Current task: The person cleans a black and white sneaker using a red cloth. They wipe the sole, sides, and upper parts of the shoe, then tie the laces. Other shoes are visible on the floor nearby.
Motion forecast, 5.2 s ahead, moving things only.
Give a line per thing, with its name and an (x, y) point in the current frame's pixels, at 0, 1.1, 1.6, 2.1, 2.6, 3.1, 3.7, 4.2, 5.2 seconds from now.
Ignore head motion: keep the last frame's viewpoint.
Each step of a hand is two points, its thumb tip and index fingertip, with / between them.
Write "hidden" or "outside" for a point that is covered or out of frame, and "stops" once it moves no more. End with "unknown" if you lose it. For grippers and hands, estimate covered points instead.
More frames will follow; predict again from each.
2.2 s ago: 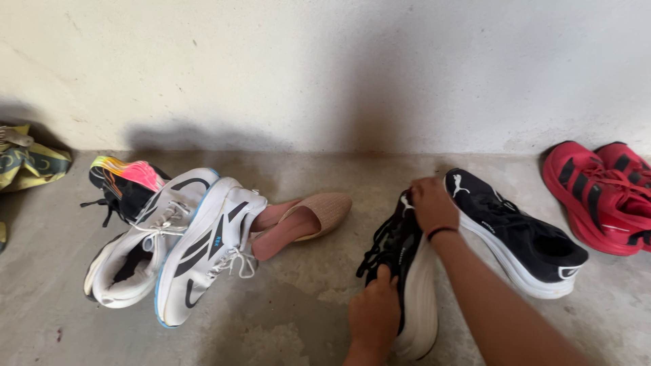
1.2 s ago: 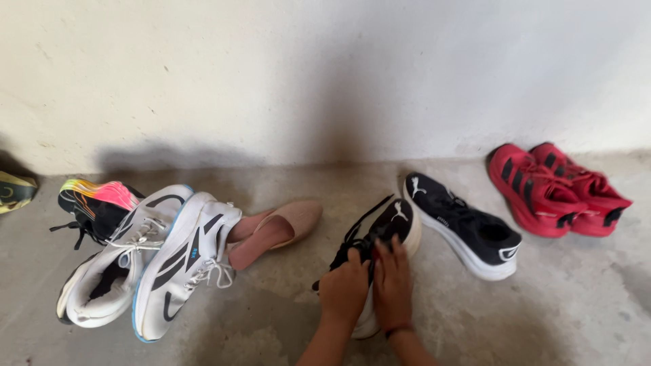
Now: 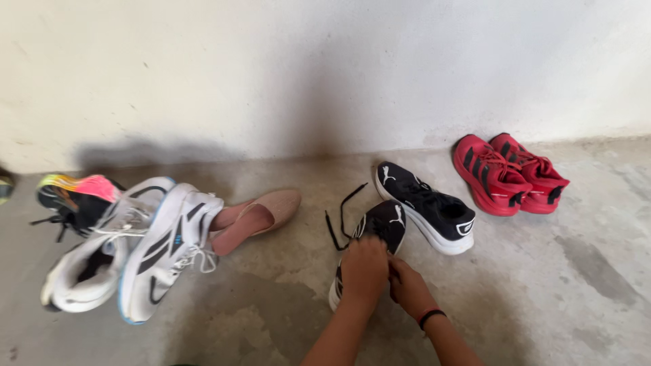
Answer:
black and white sneaker: (374, 239) (375, 255) (371, 251) (353, 223) (355, 239) (340, 240) (342, 239) (357, 241) (362, 237)
red cloth: hidden (406, 253) (399, 260) (372, 244) (396, 260) hidden hidden (340, 244) (370, 226)
left hand: (377, 246)/(371, 247) (450, 158)/(457, 146) (352, 253)/(343, 250) (345, 241)/(338, 214) (323, 224)/(315, 225) (326, 222)/(322, 228) (326, 221)/(322, 225) (325, 224)/(326, 218) (358, 235)/(368, 213)
right hand: (389, 272)/(385, 255) (406, 254)/(400, 241) (395, 255)/(391, 243) (366, 249)/(367, 236) (390, 260)/(392, 255) (347, 212)/(348, 209) (376, 195)/(376, 191) (353, 254)/(343, 236) (386, 201)/(382, 199)

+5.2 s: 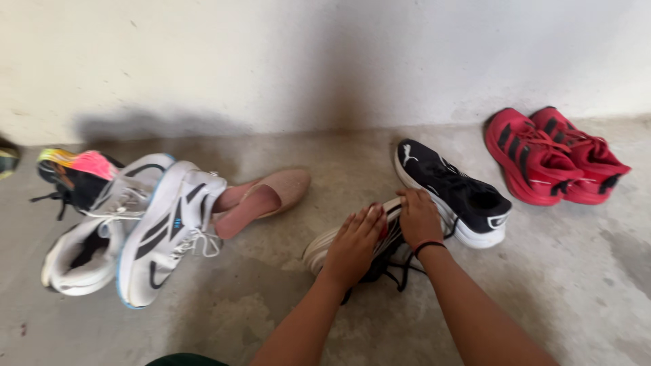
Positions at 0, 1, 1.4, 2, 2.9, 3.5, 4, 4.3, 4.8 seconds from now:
black and white sneaker: (374, 244) (371, 239) (365, 246) (365, 246) (368, 244) (360, 251) (364, 247) (363, 248) (356, 252)
red cloth: (384, 229) (354, 227) (324, 267) (356, 232) (354, 249) (301, 273) (341, 254) (312, 266) (363, 235)
left hand: (370, 238)/(381, 213) (353, 249)/(357, 226) (319, 281)/(327, 255) (346, 234)/(352, 219) (345, 258)/(347, 238) (301, 289)/(298, 265) (335, 267)/(340, 240) (307, 280)/(309, 254) (325, 230)/(323, 221)
right hand: (404, 197)/(399, 194) (366, 224)/(362, 209) (372, 224)/(361, 208) (367, 224)/(360, 208) (367, 229)/(360, 208) (370, 227)/(359, 209) (368, 228)/(359, 208) (374, 233)/(360, 202) (363, 227)/(365, 216)

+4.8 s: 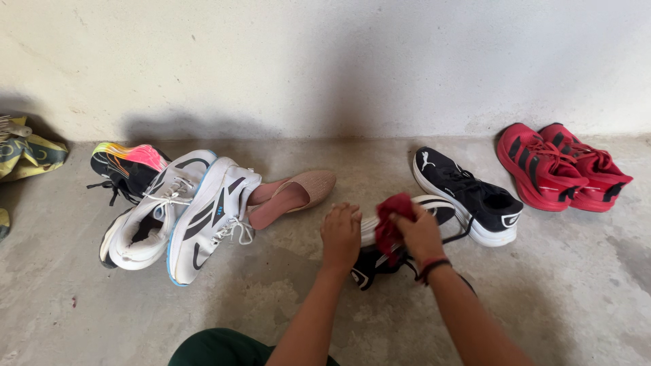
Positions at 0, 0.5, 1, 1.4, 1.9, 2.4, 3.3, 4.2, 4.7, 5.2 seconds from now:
black and white sneaker: (387, 236) (390, 234) (387, 233) (402, 228) (397, 246) (397, 246) (397, 246) (391, 234) (398, 230) (399, 230)
red cloth: (393, 222) (373, 225) (426, 183) (402, 229) (417, 219) (427, 242) (422, 223) (397, 201) (464, 203) (397, 206)
left hand: (359, 216)/(356, 209) (360, 225)/(358, 217) (359, 226)/(358, 216) (376, 222)/(376, 205) (410, 217)/(416, 201) (413, 238)/(420, 219) (422, 216)/(419, 207) (396, 247)/(378, 204) (401, 253)/(381, 207) (402, 251)/(381, 212)
right hand: (393, 214)/(394, 205) (379, 240)/(367, 223) (437, 205)/(423, 189) (411, 247)/(403, 233) (431, 227)/(433, 185) (443, 244)/(443, 228) (426, 232)/(421, 216) (404, 210)/(402, 192) (456, 206)/(454, 197) (399, 220)/(392, 208)

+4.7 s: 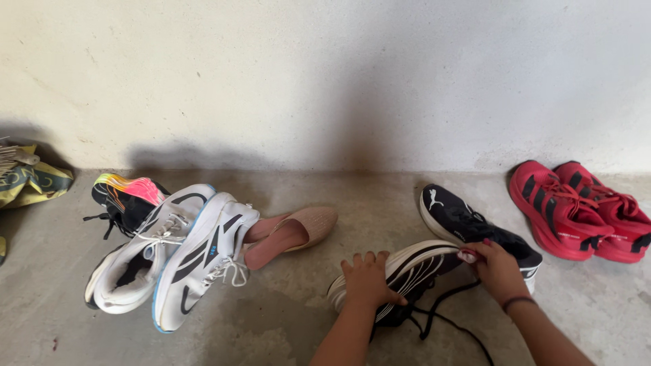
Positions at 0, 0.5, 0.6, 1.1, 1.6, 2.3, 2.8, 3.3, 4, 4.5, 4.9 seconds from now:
red cloth: (474, 251) (399, 255) (412, 252) (460, 248) (417, 263) (451, 268) (447, 267) (438, 266) (431, 257) (383, 272) (420, 251)
left hand: (405, 306)/(383, 253) (405, 304)/(384, 259) (407, 306)/(386, 254) (407, 306)/(385, 254) (402, 293)/(387, 249) (432, 248)/(439, 252) (453, 253)/(447, 246) (430, 258)/(436, 246) (394, 311)/(369, 258) (385, 309)/(369, 262) (391, 313)/(371, 260)
right hand: (465, 254)/(463, 243) (401, 271)/(393, 257) (414, 262)/(404, 254) (460, 265)/(452, 238) (426, 273)/(412, 253) (467, 259)/(461, 246) (456, 276)/(457, 252) (450, 270)/(448, 247) (440, 266)/(430, 251) (393, 280)/(386, 273) (426, 261)/(413, 248)

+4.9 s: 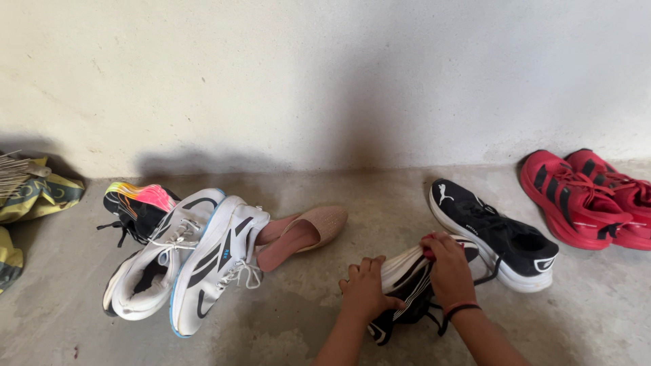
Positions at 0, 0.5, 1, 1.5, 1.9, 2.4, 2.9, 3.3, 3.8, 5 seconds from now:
red cloth: (430, 246) (406, 259) (420, 243) (425, 244) (429, 242) (450, 274) (470, 291) (501, 297) (518, 286) (425, 247)
left hand: (403, 309)/(380, 257) (400, 307)/(377, 256) (404, 307)/(379, 255) (404, 314)/(382, 257) (403, 312)/(382, 257) (436, 280)/(421, 265) (467, 292)/(472, 272) (507, 305)/(523, 285) (516, 313)/(528, 263) (410, 307)/(381, 252)
right hand: (437, 256)/(424, 243) (410, 273)/(399, 259) (426, 259)/(413, 244) (431, 259)/(418, 249) (432, 258)/(422, 245) (457, 288)/(452, 264) (491, 297)/(491, 269) (501, 290)/(493, 278) (502, 276)/(497, 254) (432, 252)/(419, 237)

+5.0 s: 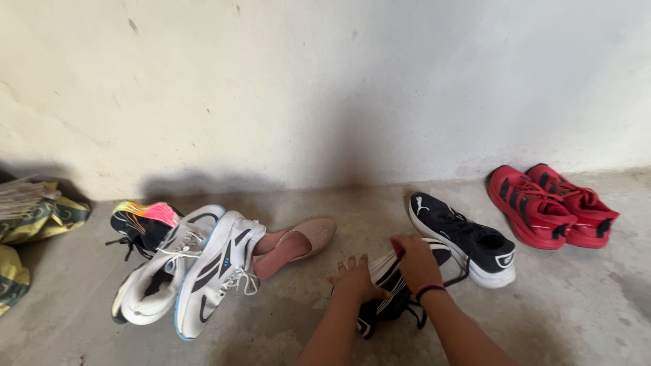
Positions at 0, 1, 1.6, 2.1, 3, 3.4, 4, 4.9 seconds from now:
black and white sneaker: (392, 280) (391, 284) (388, 281) (390, 275) (389, 276) (385, 282) (405, 249) (397, 261)
red cloth: (399, 247) (412, 243) (388, 251) (426, 238) (436, 293) (439, 292) (456, 243) hidden
left hand: (389, 301)/(363, 255) (384, 310)/(362, 261) (381, 307)/(361, 259) (379, 301)/(357, 255) (362, 296)/(357, 292) (398, 321)/(401, 306) (391, 221)/(390, 224) (371, 224)/(376, 234)
right hand: (405, 251)/(394, 239) (417, 249)/(405, 236) (394, 257)/(389, 245) (426, 236)/(424, 228) (440, 288)/(438, 274) (444, 286)/(441, 273) (455, 242)/(454, 225) (385, 203)/(387, 204)

